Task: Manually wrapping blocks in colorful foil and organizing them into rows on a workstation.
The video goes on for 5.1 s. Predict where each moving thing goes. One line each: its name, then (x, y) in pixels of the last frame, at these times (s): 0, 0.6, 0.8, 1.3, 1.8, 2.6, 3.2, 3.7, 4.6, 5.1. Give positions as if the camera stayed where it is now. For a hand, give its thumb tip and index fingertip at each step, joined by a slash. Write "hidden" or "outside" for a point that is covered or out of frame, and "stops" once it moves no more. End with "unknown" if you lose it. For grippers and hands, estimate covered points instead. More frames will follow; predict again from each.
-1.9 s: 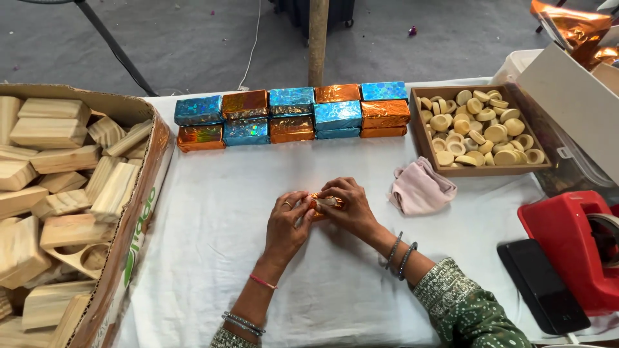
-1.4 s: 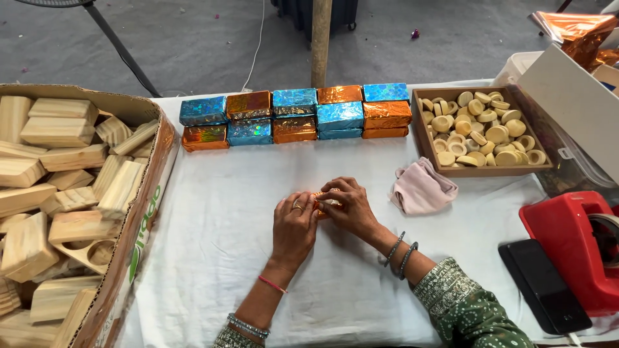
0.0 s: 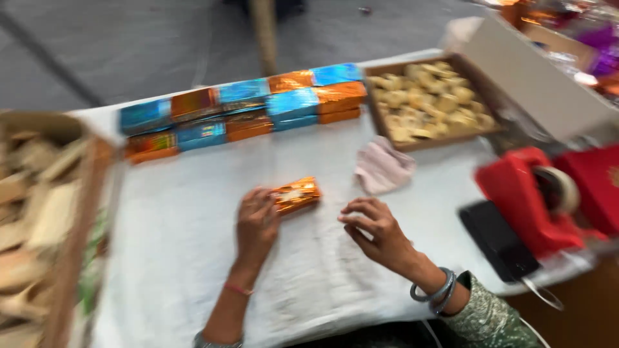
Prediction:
orange foil-wrapped block: (293, 196) (295, 199) (293, 199) (294, 199) (293, 200) (286, 199) (268, 202) (267, 202) (273, 198) (283, 197)
strip of clear tape: hidden hidden hidden (578, 221) (593, 244) hidden hidden hidden hidden hidden
left hand: (274, 206)/(274, 195) (275, 212)/(275, 198) (274, 212)/(274, 198) (275, 213)/(275, 199) (272, 214)/(272, 199) (270, 208)/(267, 196) (263, 208)/(261, 197) (263, 208)/(260, 196) stops
right hand: (349, 227)/(342, 217) (606, 226)/(607, 220) (594, 227)/(596, 225) (590, 228)/(592, 230) (610, 253)/(602, 258) (457, 233)/(453, 232) (269, 195)/(280, 197) (270, 197)/(277, 196) (274, 198)/(291, 186) (389, 198)/(397, 194)

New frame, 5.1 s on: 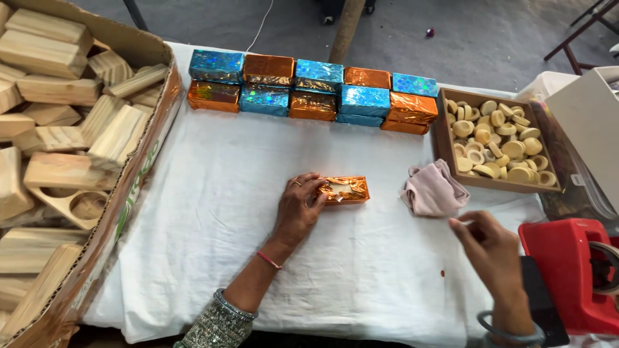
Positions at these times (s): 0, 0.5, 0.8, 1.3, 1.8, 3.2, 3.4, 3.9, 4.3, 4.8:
left hand: (325, 195)/(322, 178) (329, 197)/(322, 172) (323, 205)/(320, 183) (322, 205)/(320, 182) (323, 204)/(320, 182) (322, 196)/(308, 172) (323, 196)/(309, 171) (325, 196)/(311, 170) (323, 196)/(319, 177) (325, 196)/(321, 178)
right hand: (449, 224)/(456, 223) (548, 276)/(554, 278) outside outside outside (345, 183)/(344, 182) (332, 180)/(333, 179) (329, 179)/(332, 178) (325, 178)/(330, 174) (332, 180)/(344, 168)

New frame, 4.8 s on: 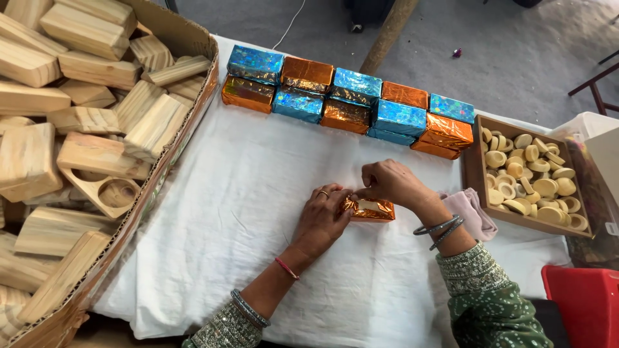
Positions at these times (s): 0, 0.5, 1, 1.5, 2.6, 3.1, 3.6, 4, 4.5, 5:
orange foil-wrapped block: (368, 208) (371, 211) (369, 200) (365, 208) (368, 207) (366, 207) (365, 209) (369, 207) (352, 113) (354, 114)
left hand: (351, 210)/(349, 191) (350, 202)/(340, 188) (335, 187)/(342, 191) (327, 187)/(330, 179) (352, 228)/(349, 186) (345, 223)/(346, 190) (356, 235)/(354, 181) (365, 224)/(370, 189) (348, 126)/(355, 99) (353, 129)/(359, 102)
right hand: (359, 194)/(372, 184) (404, 206)/(403, 212) (405, 208)/(394, 200) (390, 219)/(395, 192) (380, 227)/(388, 194) (380, 227)/(386, 194) (376, 227)/(385, 196) (377, 228)/(387, 194) (385, 214)/(394, 185) (380, 215)/(384, 191)

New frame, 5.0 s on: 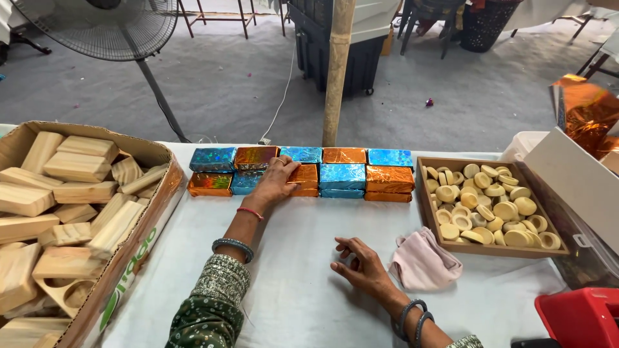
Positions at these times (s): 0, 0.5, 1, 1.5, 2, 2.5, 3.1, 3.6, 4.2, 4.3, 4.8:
left hand: (299, 188)/(300, 164) (269, 183)/(265, 170) (272, 180)/(268, 180) (273, 183)/(272, 176) (280, 193)/(272, 180) (269, 192)/(264, 184) (275, 185)/(270, 186) (271, 181)/(269, 183) (273, 195)/(266, 174) (268, 194)/(263, 176) (280, 197)/(275, 181)
right hand: (332, 264)/(335, 240) (331, 265)/(333, 246) (331, 265)/(333, 250) (332, 265)/(333, 252) stops

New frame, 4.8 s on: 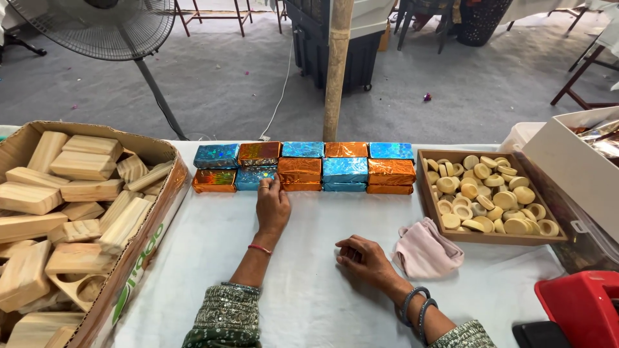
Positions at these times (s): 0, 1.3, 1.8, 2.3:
pink cloth: (427, 250) (427, 250) (414, 241) (359, 251)
left hand: (283, 190)/(278, 174) (287, 217)/(279, 200) (294, 256)/(291, 236) (289, 257)/(287, 237)
right hand: (337, 258)/(337, 247) (335, 255)/(335, 246) (389, 251)/(400, 221) (356, 256)/(353, 238)

